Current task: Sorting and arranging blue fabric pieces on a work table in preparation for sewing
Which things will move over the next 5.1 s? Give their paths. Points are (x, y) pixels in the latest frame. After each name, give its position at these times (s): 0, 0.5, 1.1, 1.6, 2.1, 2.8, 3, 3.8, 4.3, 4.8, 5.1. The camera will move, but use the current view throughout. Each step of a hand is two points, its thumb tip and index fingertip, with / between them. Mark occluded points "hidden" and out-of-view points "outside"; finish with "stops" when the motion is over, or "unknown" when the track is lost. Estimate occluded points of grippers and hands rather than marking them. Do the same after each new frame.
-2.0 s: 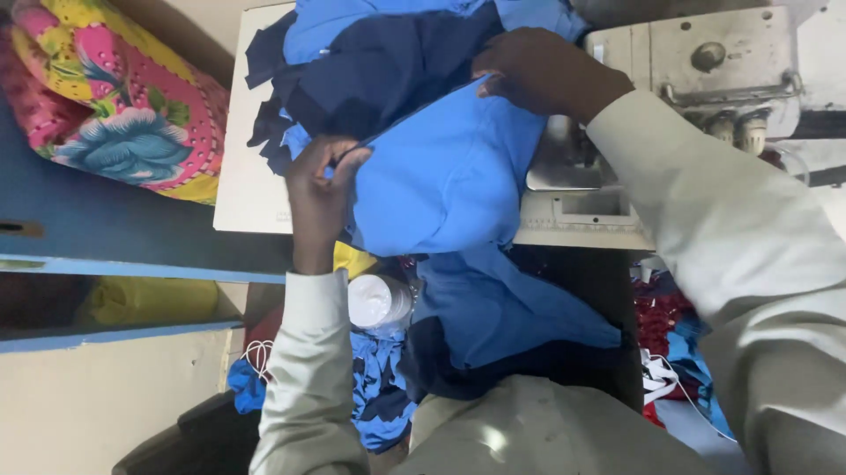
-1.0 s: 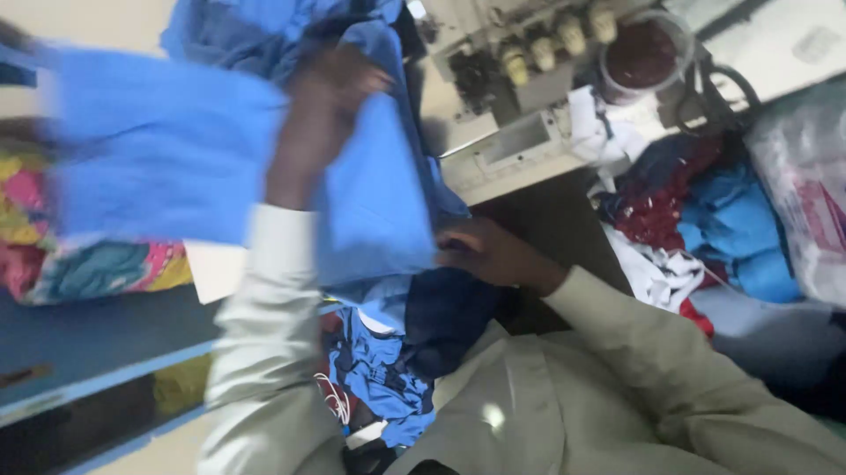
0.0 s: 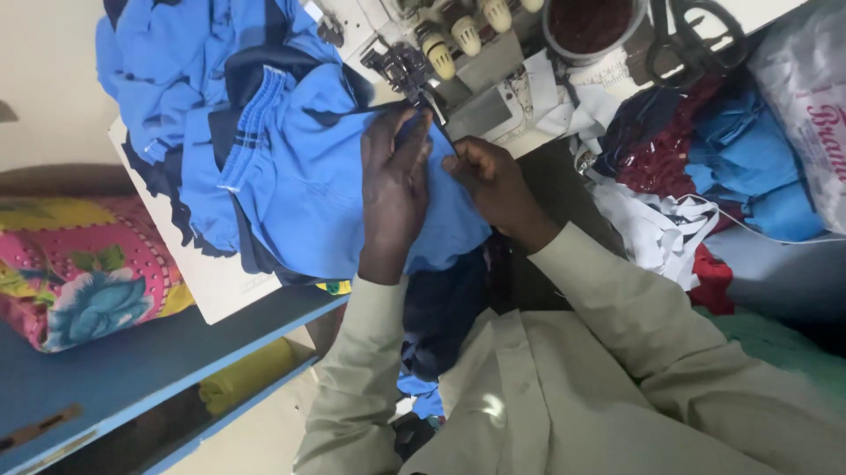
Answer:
blue and navy shorts: (330, 185) (338, 182) (319, 168) (302, 147) (314, 150) (298, 160) (293, 165) (345, 209) (375, 238) (388, 254) (389, 250)
left hand: (429, 138)/(430, 110) (432, 151)/(427, 126) (367, 79)/(356, 44) (352, 79)/(348, 57) (426, 135)/(427, 118) (413, 114)/(400, 101) (377, 135)/(362, 122) (396, 212)/(404, 178) (458, 358)/(446, 354) (365, 262)/(372, 248) (353, 253)/(357, 246)
right hand: (444, 155)/(448, 166) (454, 164)/(451, 171) (445, 150)/(451, 152) (438, 144)/(443, 143) (438, 129)/(447, 131) (448, 161)/(452, 158) (449, 163)/(451, 158) (455, 196)/(453, 200) (484, 221)/(476, 214) (427, 249)/(409, 235) (417, 237)/(413, 222)

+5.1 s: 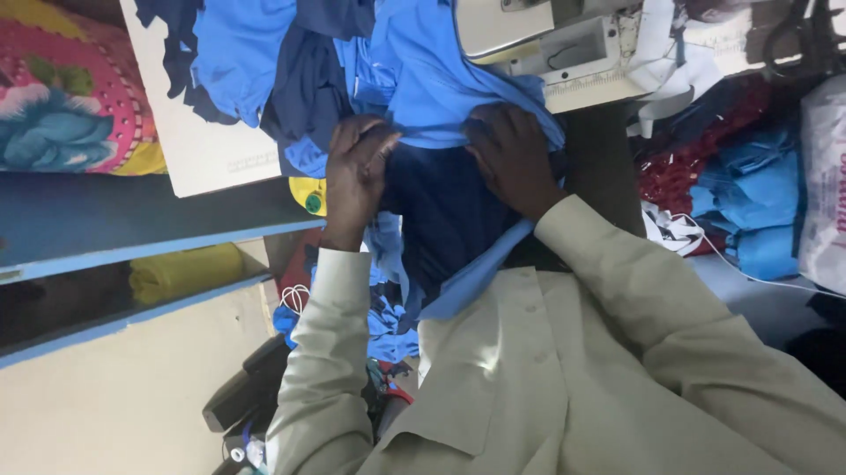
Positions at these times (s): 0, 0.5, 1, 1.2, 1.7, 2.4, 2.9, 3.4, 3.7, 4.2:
blue and navy shorts: (430, 152) (410, 159) (380, 64) (424, 72) (421, 55) (423, 43) (420, 16) outside outside outside
left hand: (392, 140)/(397, 135) (327, 116)/(334, 113) outside outside (532, 29)/(528, 5) (523, 25)/outside outside outside (544, 33)/(551, 14) outside
right hand: (463, 146)/(463, 129) (424, 177)/(429, 130) (466, 114)/(468, 125) (528, 184)/(549, 187) (531, 53)/(525, 54) (537, 74)/(535, 79) (542, 60)/(536, 58) (546, 43)/(547, 70) (541, 53)/(541, 50) (506, 45)/outside

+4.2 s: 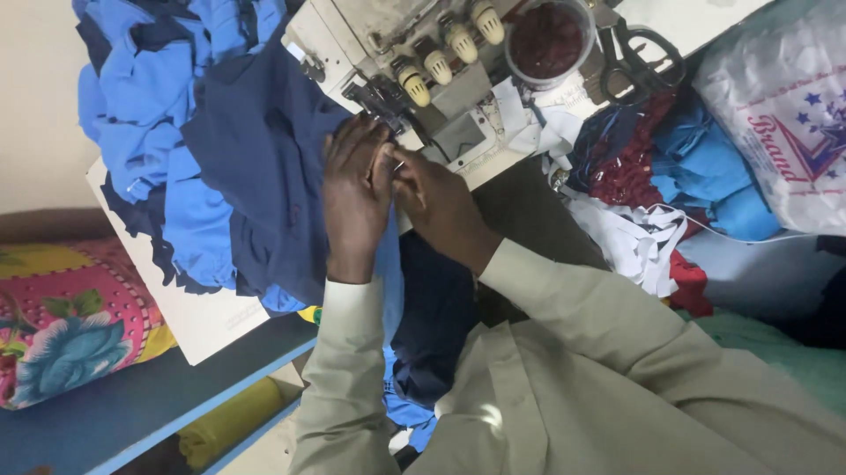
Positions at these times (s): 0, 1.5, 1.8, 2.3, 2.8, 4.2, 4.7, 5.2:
blue and navy shorts: (284, 172) (426, 302) (436, 325) stops
blue and navy shorts: hidden (326, 182) (332, 190) (306, 217) (326, 219) (64, 357) (341, 228) (332, 228)
left hand: (390, 150)/(386, 130) (468, 368)/(474, 343) (285, 186)/(273, 169) (227, 210)/(246, 209) (290, 245)/(285, 244) unknown
right hand: (393, 185)/(388, 148) (444, 271)/(446, 253) (372, 250)/(386, 233) (251, 190)/(265, 189) (259, 176)/(288, 158) (106, 388)/(134, 377) (459, 257)/(461, 252) (409, 179)/(418, 186)

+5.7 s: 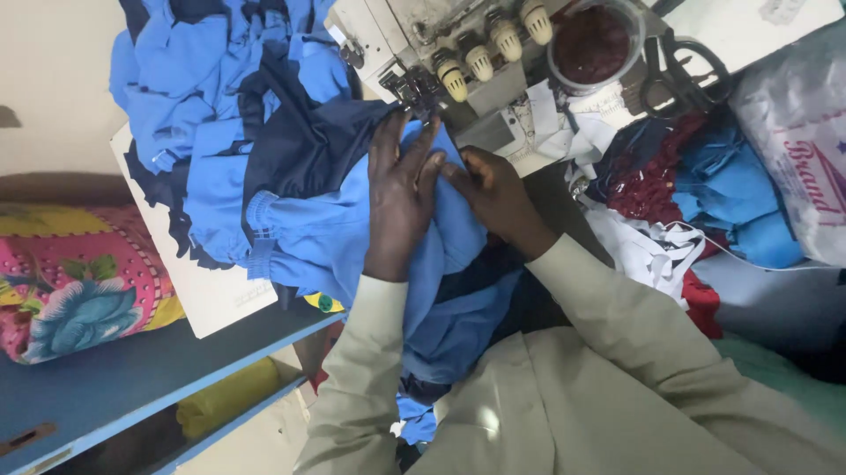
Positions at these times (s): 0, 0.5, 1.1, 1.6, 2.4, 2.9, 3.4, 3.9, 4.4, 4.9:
blue and navy shorts: (357, 211) (353, 213) (340, 171) (355, 169) (333, 185) (331, 180) (321, 193) (354, 220) (354, 248) (384, 275)
left hand: (441, 156)/(435, 125) (439, 170)/(428, 135) (354, 71)/(341, 34) (399, 203)/(365, 176) (439, 168)/(447, 146) (448, 157)/(435, 133) (396, 159)/(385, 147) (440, 196)/(424, 164) (338, 337)/(336, 354) (357, 286)/(362, 269)
right hand: (447, 168)/(455, 175) (455, 184)/(455, 188) (444, 159)/(450, 172) (448, 179)/(449, 175) (455, 159)/(457, 163) (446, 133)/(459, 150) (467, 164)/(468, 173) (479, 137)/(482, 138) (453, 250)/(439, 236) (437, 265)/(417, 255)

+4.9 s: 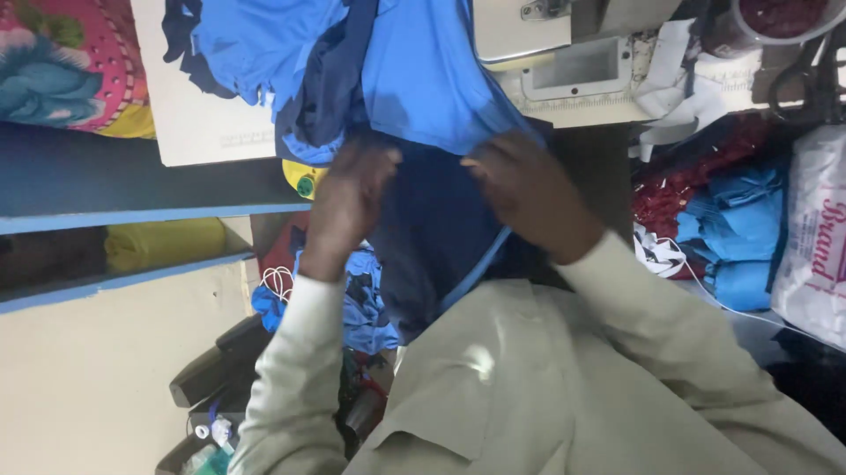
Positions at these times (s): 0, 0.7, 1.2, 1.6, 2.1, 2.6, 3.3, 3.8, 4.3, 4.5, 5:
blue and navy shorts: (423, 172) (379, 161) (430, 95) (438, 71) (435, 76) (439, 70) (474, 5) outside outside (442, 1) (427, 63)
left hand: (390, 172)/(401, 157) (239, 128)/(214, 113) outside (572, 18)/(564, 8) (566, 46)/(585, 4) (549, 65)/(553, 14) outside (565, 66)/(570, 39) (564, 49)/(573, 19) (551, 28)/(559, 5) (536, 136)/(533, 115)
right hand: (482, 184)/(468, 164) (388, 191)/(376, 179) (515, 151)/(500, 147) (564, 101)/(569, 77) (546, 66)/(544, 82) (551, 98)/(548, 102) (556, 64)/(583, 99) (552, 72)/(553, 60) (547, 63)/(550, 50) (494, 92)/(491, 69) (526, 75)/(531, 63)

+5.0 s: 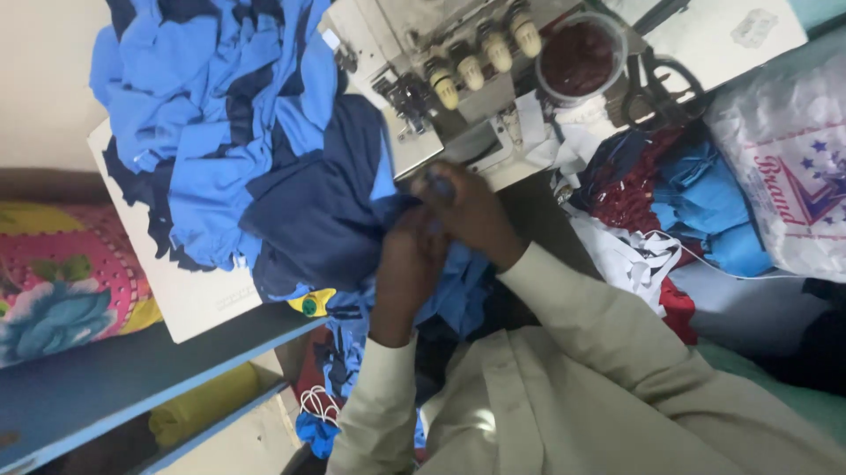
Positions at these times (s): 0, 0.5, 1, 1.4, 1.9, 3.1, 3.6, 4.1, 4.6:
blue and navy shorts: (337, 211) (324, 232) (345, 278) (370, 332) (386, 371) (356, 369) stops
blue and navy shorts: hidden hidden (290, 174) (290, 174) (313, 223) (250, 302) (259, 274) (185, 317) (267, 285)
left hand: (451, 225)/(444, 208) (416, 224)/(430, 193) (357, 368)/(363, 357) (428, 352)/(431, 327) (317, 208)/(322, 200) (323, 228)/(330, 214) (331, 246)/(323, 231) (61, 328)/(89, 320) (308, 282)/(304, 280)
right hand: (421, 185)/(425, 172) (444, 219)/(438, 221) (469, 273)/(462, 280) (387, 267)/(391, 235) (427, 347)/(418, 340) (307, 223)/(289, 181) (321, 259)/(289, 261) (292, 256)/(288, 258) (346, 197)/(352, 194)

